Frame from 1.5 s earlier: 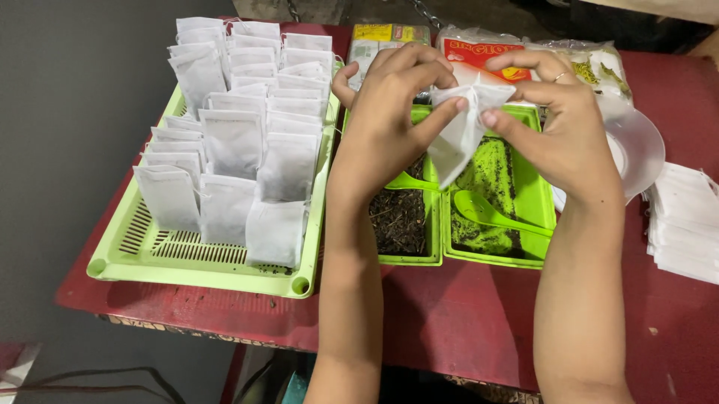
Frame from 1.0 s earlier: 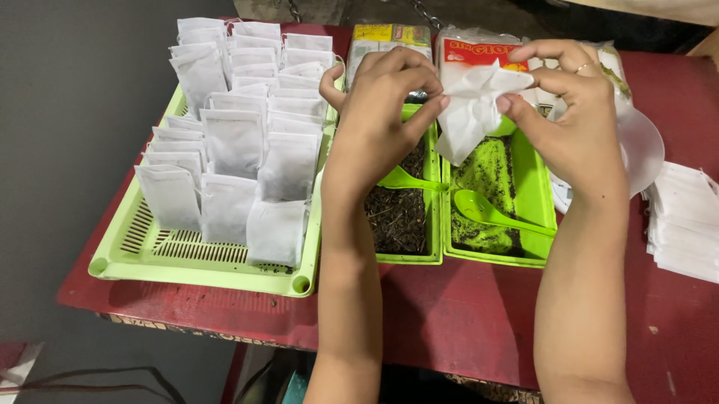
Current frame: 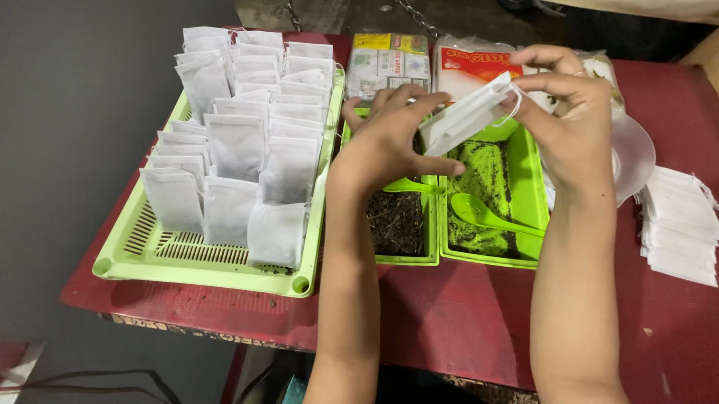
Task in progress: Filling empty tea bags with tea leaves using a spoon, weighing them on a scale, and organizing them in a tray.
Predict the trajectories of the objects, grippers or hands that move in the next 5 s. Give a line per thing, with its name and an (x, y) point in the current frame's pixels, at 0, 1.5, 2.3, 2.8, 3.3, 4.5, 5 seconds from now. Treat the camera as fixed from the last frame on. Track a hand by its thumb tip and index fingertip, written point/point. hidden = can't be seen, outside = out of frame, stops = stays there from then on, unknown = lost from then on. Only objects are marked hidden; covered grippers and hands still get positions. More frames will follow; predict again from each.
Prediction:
white drawstring tea bag: (467, 116) (405, 119) (383, 121) (370, 119) stops
green plastic spoon: (409, 185) (409, 185) (385, 168) (410, 131) (405, 162) (393, 157) (410, 164)
left hand: (465, 174)/(451, 106) (403, 150)/(400, 128) (386, 154)/(372, 128) (372, 149)/(359, 122) (377, 151)/(361, 130) (376, 150)/(360, 135) (372, 149)/(356, 136)
right hand: (499, 92)/(505, 77) (446, 151)/(451, 139) (416, 162)/(420, 155) (431, 149)/(426, 148) (429, 162)/(432, 161) (424, 162)/(420, 158) (441, 147)/(443, 152)

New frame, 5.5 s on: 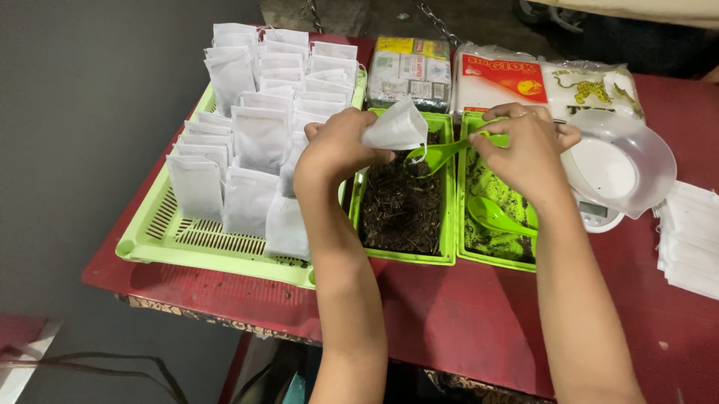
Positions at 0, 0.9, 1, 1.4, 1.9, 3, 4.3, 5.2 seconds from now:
white drawstring tea bag: (395, 128) (392, 131) (391, 133) (389, 138) (414, 131) (430, 115) (489, 101) (477, 102)
green plastic spoon: (440, 153) (438, 154) (441, 155) (478, 126) (468, 109) (423, 175) stops
left hand: (392, 161)/(379, 137) (393, 165)/(377, 140) (392, 166)/(377, 142) (374, 167)/(368, 157) (415, 160)/(397, 148) (434, 143)/(411, 121) (464, 139)/(446, 123) (452, 149)/(435, 144)
right hand: (478, 138)/(477, 141) (469, 142)/(470, 143) (482, 134)/(481, 139) (544, 102)/(539, 114) (518, 100)/(512, 95) (439, 161)/(448, 123) (466, 145)/(463, 130) (470, 146)/(471, 151)

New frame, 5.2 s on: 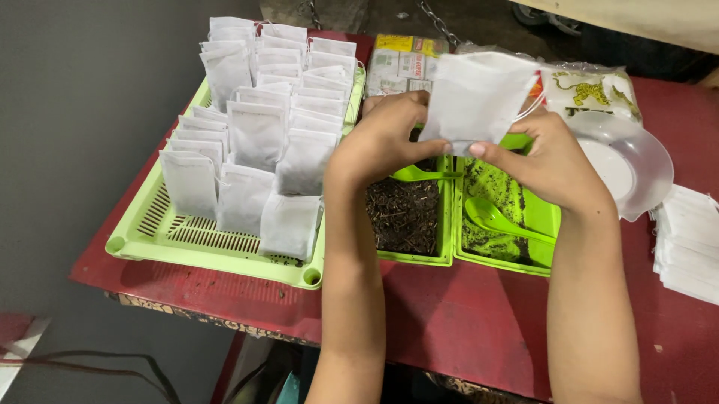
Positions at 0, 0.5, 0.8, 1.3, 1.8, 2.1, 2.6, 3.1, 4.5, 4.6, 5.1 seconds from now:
white drawstring tea bag: (477, 101) (480, 122) (486, 113) (481, 117) (477, 128) (473, 139) (447, 139) (466, 133) (459, 148) (459, 151) (459, 135)
left hand: (451, 148)/(434, 143) (460, 143)/(449, 120) (459, 156)/(432, 151) (457, 156)/(432, 152) (465, 154)/(449, 132) (462, 123)/(460, 113) (451, 121)/(450, 119) (452, 120)/(451, 105) (458, 132)/(455, 124) (459, 141)/(452, 132) (481, 173)/(469, 135)
right hand: (469, 146)/(470, 151) (470, 139)/(471, 128) (474, 130)/(483, 111) (469, 140)/(476, 141) (476, 129)/(487, 116) (459, 150)/(467, 117) (477, 133)/(468, 109) (476, 126)/(488, 117) (491, 128)/(496, 120) (483, 135)/(483, 114) (486, 120)/(490, 107)

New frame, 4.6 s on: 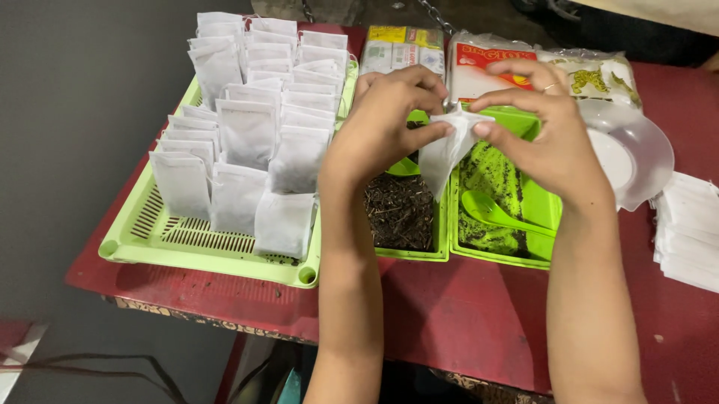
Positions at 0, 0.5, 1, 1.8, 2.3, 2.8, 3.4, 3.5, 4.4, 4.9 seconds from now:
white drawstring tea bag: (449, 146) (450, 129) (382, 115) (393, 119) (391, 119) (390, 121) (384, 126) (385, 128) (409, 129) (395, 123)
green plastic spoon: (407, 168) (407, 168) (407, 168) (407, 148) (397, 152) (419, 150) (474, 110) (480, 104) (438, 93) (441, 130)
left hand: (450, 135)/(442, 126) (473, 167)/(460, 128) (380, 156)/(364, 151) (386, 154)/(372, 151) (384, 150)/(370, 149) (383, 153)/(369, 149) (372, 158)/(357, 155) (373, 161)/(358, 156) (415, 155)/(397, 144) (401, 147)/(378, 138)
right hand: (473, 128)/(474, 107) (475, 113)/(479, 100) (445, 176)/(456, 171) (434, 143)/(441, 144) (420, 156)/(423, 161) (451, 132)/(453, 141) (547, 76)/(543, 104) (560, 73)/(555, 95) (515, 86)/(509, 73) (471, 109)/(476, 120)

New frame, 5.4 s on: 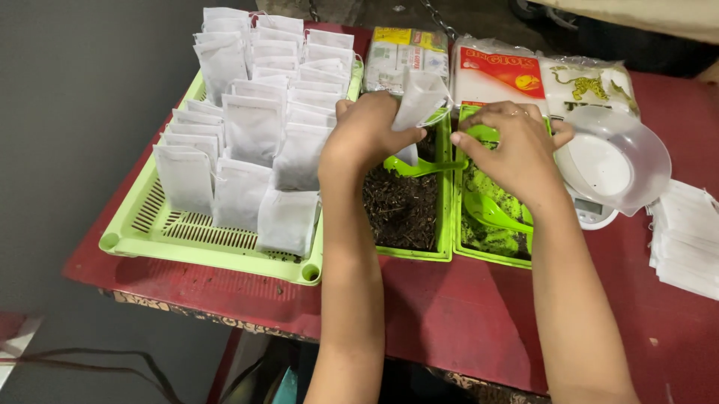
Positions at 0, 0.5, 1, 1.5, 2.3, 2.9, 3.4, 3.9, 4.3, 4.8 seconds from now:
white drawstring tea bag: (418, 107) (454, 115) (468, 119) (489, 87) (500, 85) (486, 76) (499, 87) (494, 104) (493, 116) (494, 110)
left hand: (421, 135)/(395, 128) (461, 149)/(434, 140) (456, 169)/(448, 130) (477, 125)/(471, 115) (471, 137)/(462, 126) (469, 136)/(462, 117) (475, 140)/(453, 134) (469, 147)/(446, 149) (466, 158)/(466, 132) (473, 116)/(459, 133)
right hand: (457, 137)/(462, 133) (464, 124)/(468, 123) (500, 113)/(499, 98) (476, 133)/(475, 117) (480, 125)/(485, 121) (481, 129)/(480, 118) (478, 130)/(479, 132) (483, 127)/(486, 101) (468, 134)/(477, 95) (481, 117)/(484, 96)

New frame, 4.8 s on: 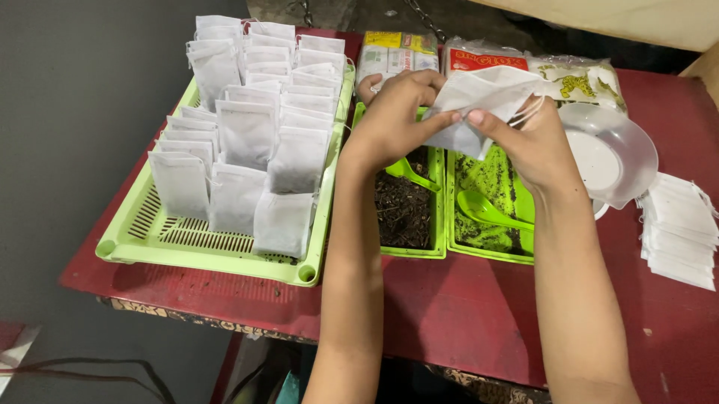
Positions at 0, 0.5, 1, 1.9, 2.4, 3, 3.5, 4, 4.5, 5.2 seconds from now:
white drawstring tea bag: (481, 108) (489, 100) (567, 93) (622, 129) (612, 124) (613, 124) (613, 123) (620, 126) (566, 75) (308, 51)
left hand: (461, 115)/(448, 131) (468, 109)/(459, 110) (528, 97)/(518, 99) (597, 121)/(591, 115) (606, 91)/(576, 72) (615, 87)/(583, 94) (620, 99)/(596, 99) (601, 109)/(594, 108) (531, 57)/(529, 54) (271, 33)/(268, 33)
right hand: (468, 114)/(470, 95) (487, 110)/(482, 107) (580, 97)/(586, 110) (644, 142)/(654, 135) (670, 136)/(682, 122) (657, 129)/(655, 123) (640, 128)/(642, 121) (646, 135)/(655, 130) (601, 77)/(608, 72) (346, 55)/(353, 51)

